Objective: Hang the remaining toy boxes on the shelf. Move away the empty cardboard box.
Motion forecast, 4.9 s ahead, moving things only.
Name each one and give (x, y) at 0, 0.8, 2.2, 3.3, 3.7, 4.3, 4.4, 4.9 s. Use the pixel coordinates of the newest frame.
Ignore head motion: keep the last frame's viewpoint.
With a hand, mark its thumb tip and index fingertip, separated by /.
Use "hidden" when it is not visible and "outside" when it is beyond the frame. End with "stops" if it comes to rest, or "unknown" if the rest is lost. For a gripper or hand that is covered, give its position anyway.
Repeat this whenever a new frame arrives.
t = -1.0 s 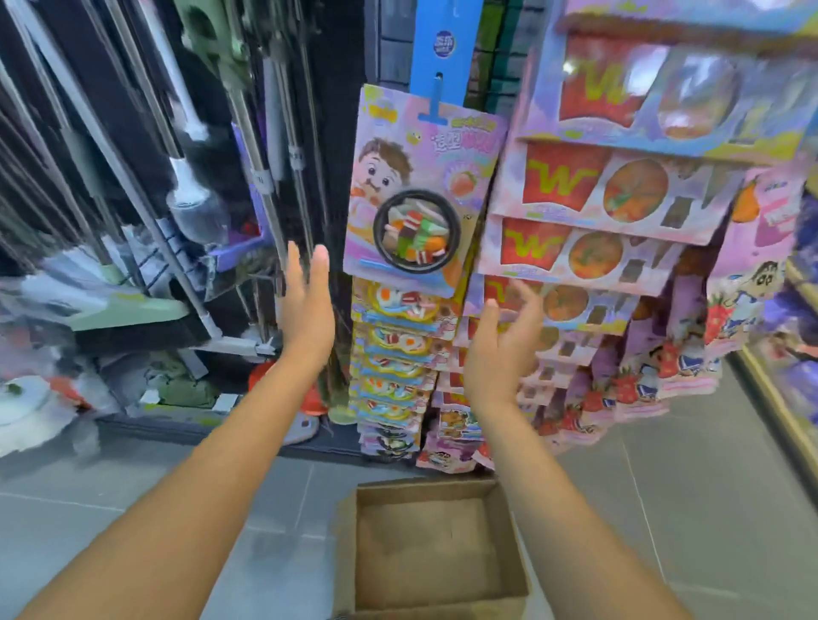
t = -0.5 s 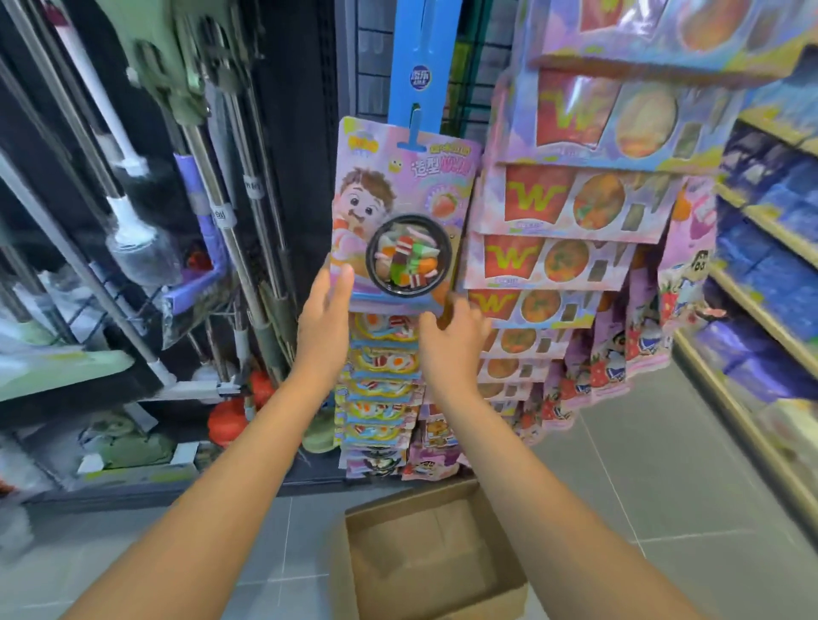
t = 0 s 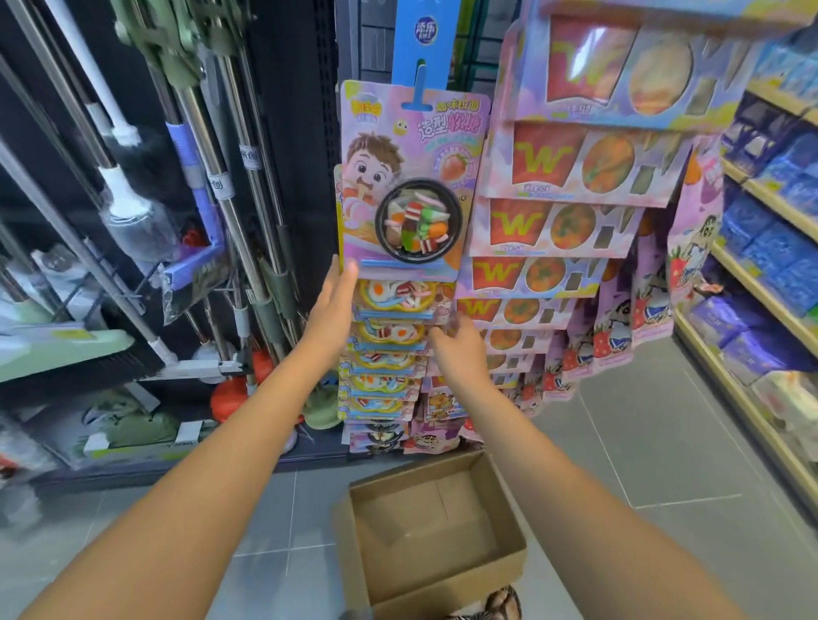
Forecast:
empty brown cardboard box: (429, 536) (429, 536) (429, 536) (433, 523) (439, 531) outside outside outside
left hand: (350, 258)/(341, 248) (346, 302)/(350, 300) (346, 426)/(341, 431) (365, 561)/(355, 528) (359, 594)/(344, 548) outside outside unknown
right hand: (435, 324)/(451, 305) (425, 359)/(443, 332) (462, 464)/(469, 447) (515, 525)/(502, 488) (532, 526)/(518, 484) (518, 564)/(480, 506) (493, 571)/(450, 514) outside

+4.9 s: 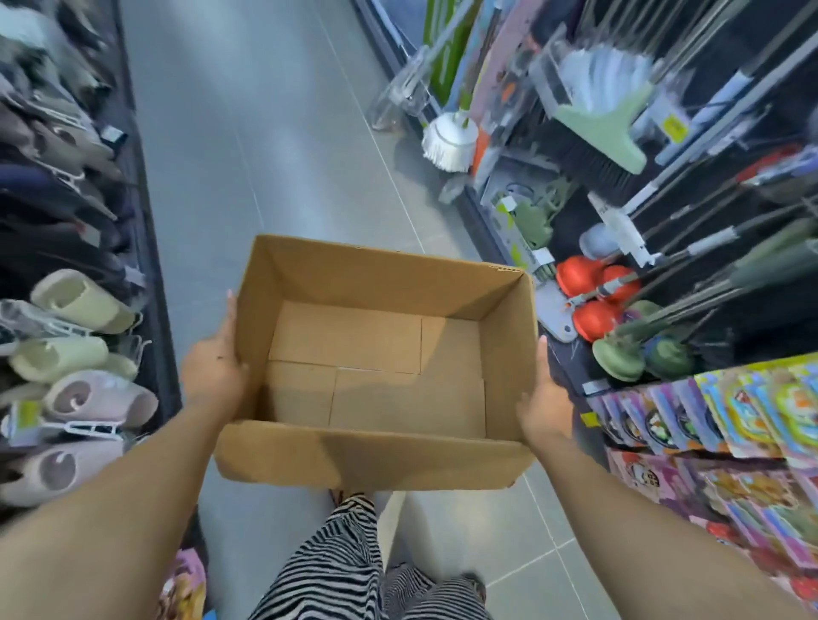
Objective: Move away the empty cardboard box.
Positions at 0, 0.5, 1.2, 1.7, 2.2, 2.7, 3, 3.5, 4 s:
empty brown cardboard box: (380, 364) (311, 251) (306, 46) outside outside outside outside outside (286, 27)
left hand: (231, 355)/(225, 289) (171, 269)/(157, 206) (186, 80)/(167, 24) outside outside outside outside outside (243, 47)/(233, 38)
right hand: (535, 393)/(550, 337) (461, 263)/(465, 206) (426, 67)/(420, 13) outside outside outside outside outside (341, 39)/(339, 22)

